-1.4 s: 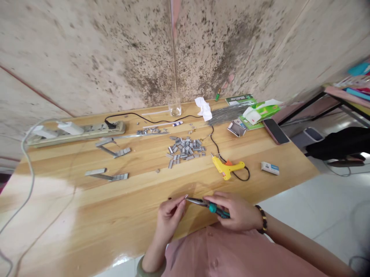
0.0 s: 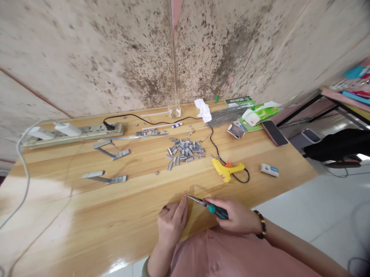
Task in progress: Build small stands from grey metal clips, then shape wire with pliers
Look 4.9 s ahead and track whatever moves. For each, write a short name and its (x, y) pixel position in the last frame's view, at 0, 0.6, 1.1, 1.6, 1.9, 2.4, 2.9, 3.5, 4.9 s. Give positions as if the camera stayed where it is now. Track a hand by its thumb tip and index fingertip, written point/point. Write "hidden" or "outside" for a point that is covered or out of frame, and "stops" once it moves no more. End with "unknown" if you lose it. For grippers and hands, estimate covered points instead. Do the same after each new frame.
left hand: (182, 203)/(185, 195) (185, 203)/(187, 197) (182, 200)/(183, 195) (182, 201)/(185, 196) (181, 201)/(184, 198) (183, 201)/(185, 197) (182, 203)/(184, 196) (184, 203)/(187, 208) (187, 204)/(190, 205)

